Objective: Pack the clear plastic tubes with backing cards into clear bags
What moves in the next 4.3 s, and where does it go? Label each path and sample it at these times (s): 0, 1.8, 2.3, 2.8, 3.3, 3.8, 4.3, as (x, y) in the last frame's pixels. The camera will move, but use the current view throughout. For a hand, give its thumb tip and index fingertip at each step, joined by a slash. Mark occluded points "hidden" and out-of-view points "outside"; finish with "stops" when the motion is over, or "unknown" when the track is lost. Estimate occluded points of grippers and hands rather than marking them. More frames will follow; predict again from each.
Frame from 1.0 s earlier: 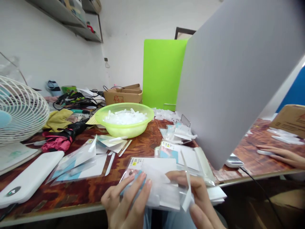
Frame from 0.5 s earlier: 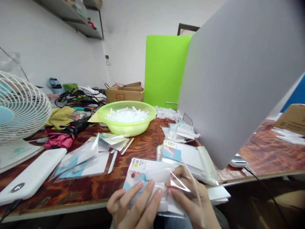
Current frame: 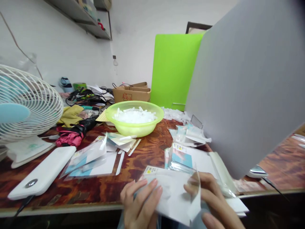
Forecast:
clear bag with backing card: hidden hidden hidden hidden (164, 171) (166, 171) (166, 180)
clear plastic tubes: hidden hidden (127, 100) (171, 127) (193, 177) (210, 161) (173, 183)
right hand: (197, 207)/(183, 193) (123, 115)/(125, 114) (125, 97)/(128, 98) (180, 119)/(172, 122) (201, 172)/(191, 169) (214, 163)/(211, 154) (197, 184)/(184, 170)

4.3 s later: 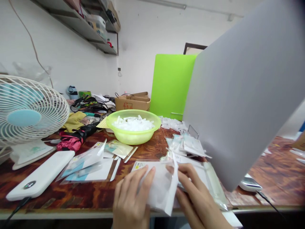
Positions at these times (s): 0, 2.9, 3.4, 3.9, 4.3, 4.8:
clear bag with backing card: hidden hidden hidden (124, 177) (136, 172) (148, 185)
clear plastic tubes: hidden hidden hidden (134, 103) (170, 177) (191, 196)
right hand: (182, 189)/(170, 174) (128, 117)/(131, 118) (124, 120)/(125, 120) (131, 108)/(131, 107) (174, 182)/(174, 180) (200, 201)/(191, 191)

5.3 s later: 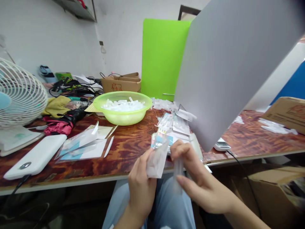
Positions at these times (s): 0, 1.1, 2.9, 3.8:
clear bag with backing card: (79, 141) (79, 141) (79, 153) (133, 152)
left hand: (153, 164)/(153, 151) (143, 165)/(137, 145) (78, 151)/(77, 143) (116, 149)/(124, 147)
right hand: (178, 174)/(172, 161) (181, 161)/(171, 160) (100, 104)/(104, 105) (158, 155)/(145, 161)

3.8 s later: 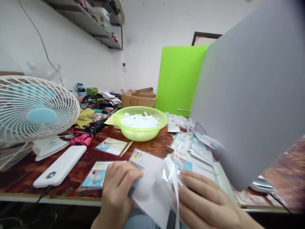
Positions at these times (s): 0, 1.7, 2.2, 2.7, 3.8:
clear bag with backing card: (98, 176) hidden hidden hidden (146, 172)
right hand: (187, 202)/(170, 204) (163, 127)/(166, 131) (134, 120)/(136, 120) unknown

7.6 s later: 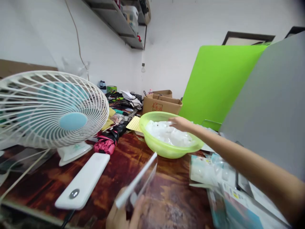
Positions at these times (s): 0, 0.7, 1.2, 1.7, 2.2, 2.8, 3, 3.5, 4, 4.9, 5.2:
clear bag with yellowish backing card: (203, 170) (203, 170) (203, 170) (203, 170) (203, 170) (206, 164) (217, 149) (223, 154) hidden hidden hidden
clear bag with backing card: (138, 184) outside hidden hidden hidden hidden hidden hidden hidden hidden hidden
bunch of packed clear bags: hidden (272, 180) (272, 180) (272, 180) (272, 180) (260, 176) (263, 178) (261, 176) outside outside outside
left hand: (139, 198)/(137, 190) outside unknown

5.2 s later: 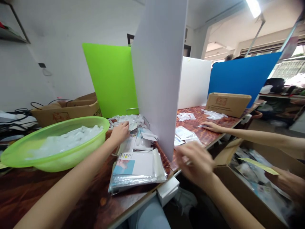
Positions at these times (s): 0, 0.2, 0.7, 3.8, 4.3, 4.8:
bunch of packed clear bags: (138, 141) (136, 140) (135, 138) (152, 141) (137, 141) (135, 133)
left hand: (131, 132)/(130, 126) (132, 136)/(132, 131) (123, 146)/(121, 144) (245, 221)/(240, 214) (138, 144)/(135, 142) (128, 134)/(125, 130)
right hand: (176, 150)/(174, 149) (139, 149)/(141, 132) (143, 149)/(146, 141) unknown

